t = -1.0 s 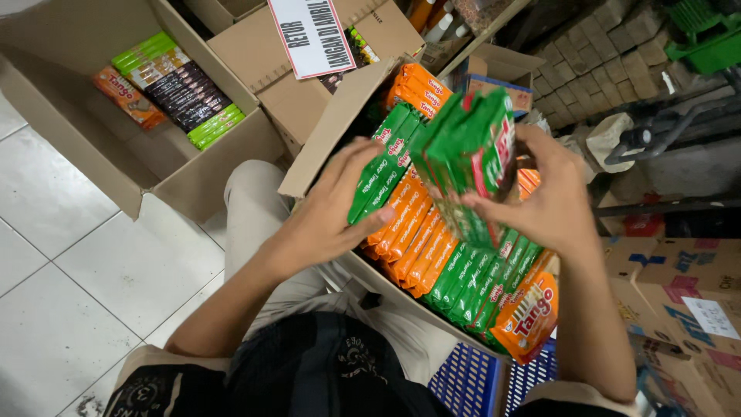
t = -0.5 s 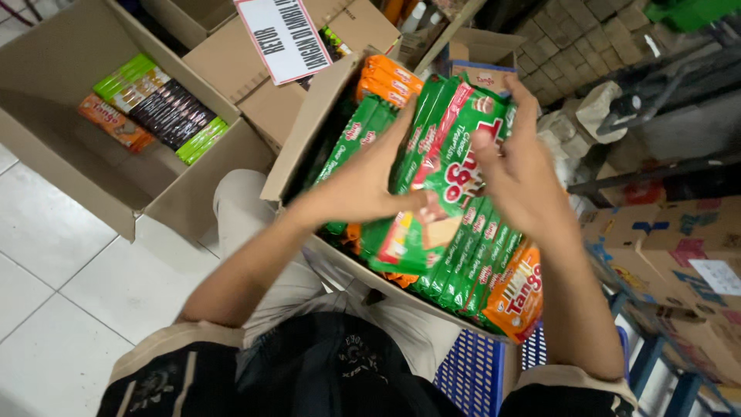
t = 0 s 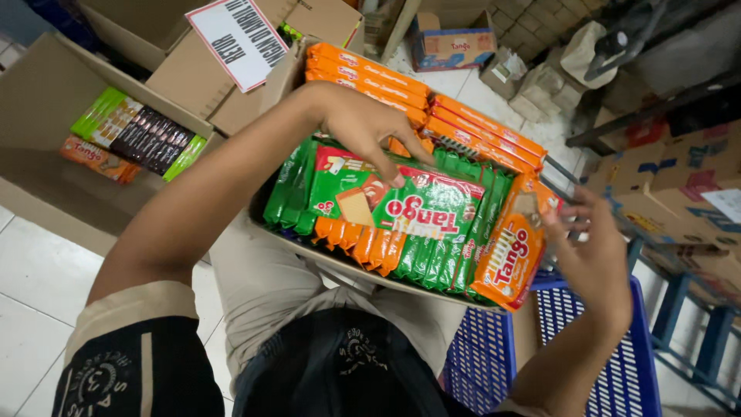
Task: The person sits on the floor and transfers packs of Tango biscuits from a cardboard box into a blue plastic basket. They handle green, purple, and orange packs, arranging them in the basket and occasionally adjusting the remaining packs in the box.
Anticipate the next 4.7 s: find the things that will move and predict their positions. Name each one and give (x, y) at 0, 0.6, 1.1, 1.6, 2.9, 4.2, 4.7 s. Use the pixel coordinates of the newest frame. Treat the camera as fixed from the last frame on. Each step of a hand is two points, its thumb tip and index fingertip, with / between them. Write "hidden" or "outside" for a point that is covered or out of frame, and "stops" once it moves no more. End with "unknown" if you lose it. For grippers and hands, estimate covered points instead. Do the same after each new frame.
green Tango wafer packs: (394, 195) (429, 199) (422, 185) (428, 182) (430, 201) (454, 246) (454, 246)
orange Tango wafer pack: (513, 243) (529, 240) (542, 237) (524, 236) (524, 230) (504, 190) (460, 187)
left hand: (401, 193)/(435, 172) (398, 231)/(440, 162) (391, 229)/(417, 145) (403, 232)/(404, 142) (400, 237)/(390, 158) (446, 197)/(451, 172) (418, 187)/(403, 129)
right hand: (547, 224)/(571, 194) (505, 272)/(568, 221) (508, 234)/(570, 186) (545, 194)/(552, 183) (477, 280)/(541, 232) (518, 273)/(594, 241) (482, 255)/(537, 184)

